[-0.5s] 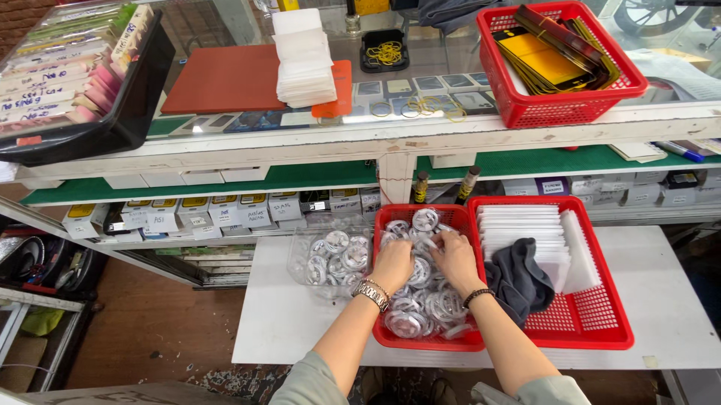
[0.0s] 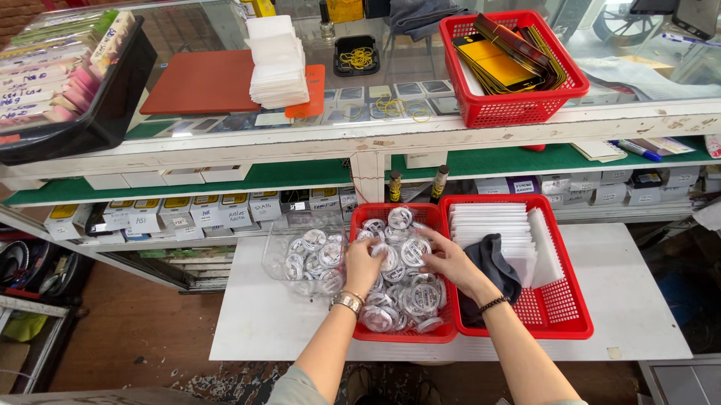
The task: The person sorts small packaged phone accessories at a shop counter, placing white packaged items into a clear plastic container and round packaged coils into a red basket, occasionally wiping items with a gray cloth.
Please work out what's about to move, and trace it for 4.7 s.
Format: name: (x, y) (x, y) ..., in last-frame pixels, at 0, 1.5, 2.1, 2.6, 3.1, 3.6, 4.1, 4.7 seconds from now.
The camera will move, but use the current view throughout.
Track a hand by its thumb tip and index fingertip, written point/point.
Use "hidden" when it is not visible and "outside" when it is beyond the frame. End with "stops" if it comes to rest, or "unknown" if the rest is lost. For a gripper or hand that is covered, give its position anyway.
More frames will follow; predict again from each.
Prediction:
gray cloth: (491, 270) (458, 241) (453, 239) (504, 252) (484, 265) stops
round packaged white cable coil: (385, 256) (436, 232) (427, 230) (438, 237) (332, 218) hidden hidden hidden
left hand: (388, 250)/(380, 240) (440, 240)/(439, 231) (434, 227)/(441, 226) (434, 240)/(434, 231) (330, 224)/(330, 207) (299, 247)/(303, 237) (309, 252)/(307, 247) (377, 247)/(379, 237)
right hand: (423, 257)/(416, 230) (467, 211)/(474, 206) (445, 230)/(455, 217) (490, 242)/(521, 222) (338, 219)/(330, 201) (291, 240)/(287, 224) (366, 206)/(372, 204) (400, 256)/(409, 249)

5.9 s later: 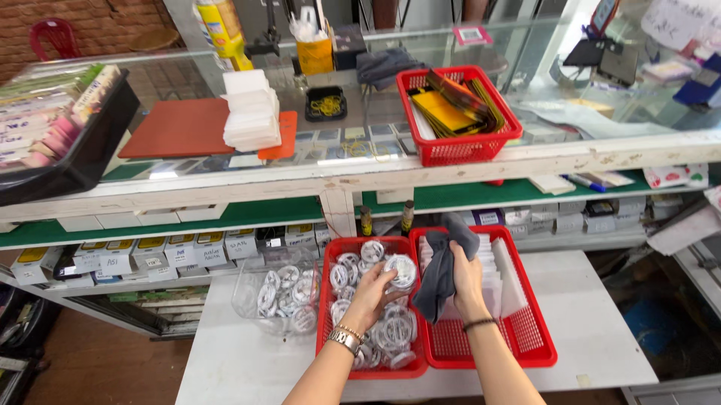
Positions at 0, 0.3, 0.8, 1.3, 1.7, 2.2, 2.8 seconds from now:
gray cloth: (442, 268) (418, 268) (384, 264) (401, 253) (427, 271) (436, 302) (436, 302)
round packaged white cable coil: (400, 271) (400, 266) (367, 251) (393, 266) (402, 275) (291, 257) hidden
left hand: (398, 271)/(394, 262) (405, 275)/(408, 264) (382, 258)/(388, 259) (400, 272)/(401, 262) (399, 275)/(399, 264) (288, 259)/(288, 251) (310, 268)/(306, 264)
right hand: (450, 240)/(443, 239) (428, 248)/(421, 254) (392, 279)/(395, 261) (413, 247)/(416, 243) (427, 263)/(438, 255) (299, 256)/(300, 238) (298, 262)/(300, 255)

